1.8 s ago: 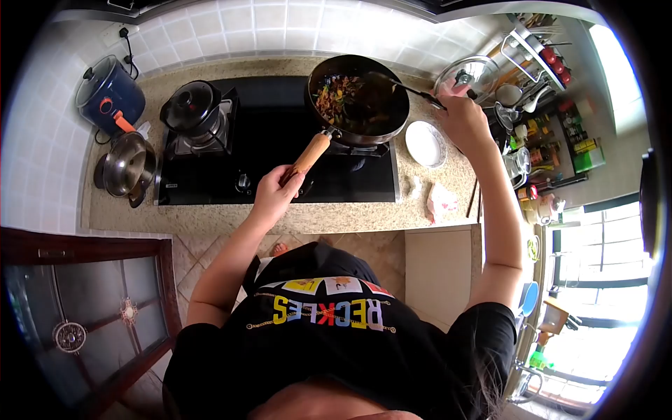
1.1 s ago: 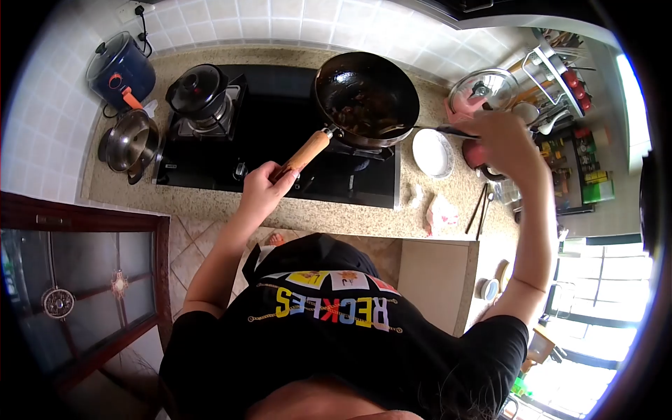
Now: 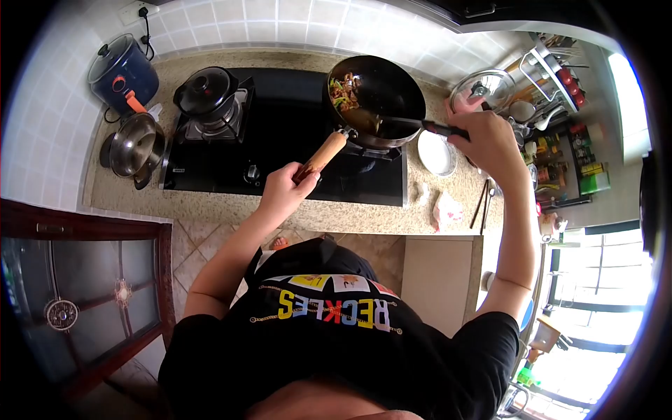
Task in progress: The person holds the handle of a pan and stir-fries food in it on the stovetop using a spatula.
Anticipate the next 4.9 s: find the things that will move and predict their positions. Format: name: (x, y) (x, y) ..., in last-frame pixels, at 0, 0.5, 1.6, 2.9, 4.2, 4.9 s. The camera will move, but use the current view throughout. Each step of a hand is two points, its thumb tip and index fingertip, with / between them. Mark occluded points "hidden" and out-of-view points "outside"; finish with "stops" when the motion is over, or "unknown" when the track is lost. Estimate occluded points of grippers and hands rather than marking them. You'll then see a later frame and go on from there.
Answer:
metal spatula with black handle: (418, 124) (419, 94) (397, 134) (396, 127) (411, 111) (392, 130)
left hand: (318, 175)/(309, 177) (316, 176)/(306, 179) (315, 176)/(305, 181) (316, 177)/(306, 180) (311, 182)/(308, 179) (300, 188)/(296, 181)
right hand: (456, 139)/(459, 136) (443, 115)/(447, 107) (415, 151)/(412, 149) (412, 144)/(415, 145) (433, 140)/(430, 139) (411, 162)/(411, 155)

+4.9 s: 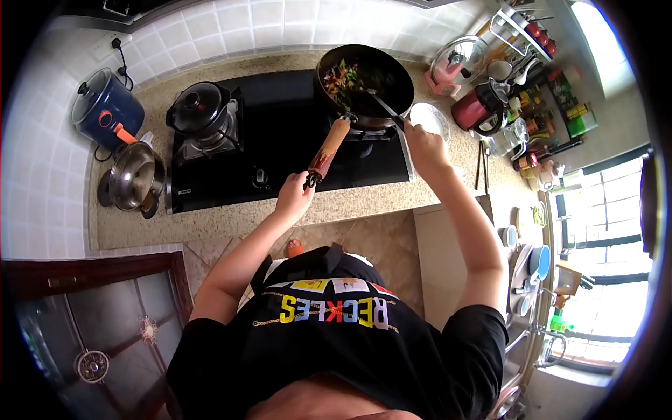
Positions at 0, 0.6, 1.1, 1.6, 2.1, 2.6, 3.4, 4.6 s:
metal spatula with black handle: (387, 109) (396, 119) (396, 119) (396, 119) (419, 109) (416, 95) (388, 79) (426, 87)
left hand: (313, 181)/(307, 175) (317, 159)/(310, 168) (320, 171)/(309, 174) (310, 140)/(336, 154) (335, 155)/(339, 159) (344, 162)/(344, 162) (338, 165)/(342, 159) (351, 161)/(349, 161)
right hand: (415, 134)/(413, 127) (446, 182)/(457, 157) (442, 223)/(444, 209) (422, 157)/(440, 131) (464, 117)/(450, 107) (438, 75)/(449, 67) (420, 94)/(414, 88) (472, 83)/(451, 76)

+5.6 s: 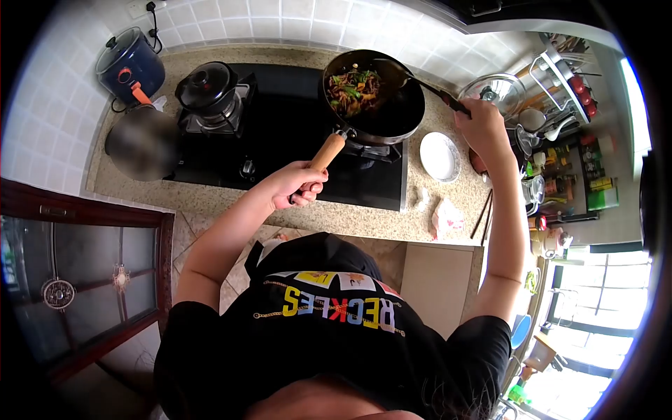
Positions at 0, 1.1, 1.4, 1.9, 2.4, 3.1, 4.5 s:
black wok with wooden handle: (374, 97) (390, 98) (389, 98) (381, 98) (386, 99) (393, 100) hidden
metal spatula with black handle: (428, 88) (421, 104) (417, 123) (415, 124) (422, 129) (439, 143) (454, 155)
left hand: (326, 178)/(323, 177) (315, 167)/(319, 170) (330, 172)/(327, 171) (342, 195)/(334, 188) (346, 198)/(341, 191) (352, 204)/(348, 194) unknown
right hand: (462, 115)/(461, 109) (466, 128)/(446, 110) (443, 146)/(429, 128) (442, 151)/(440, 144) (450, 161)/(441, 143) (475, 160)/(468, 161) (483, 176)/(476, 168)

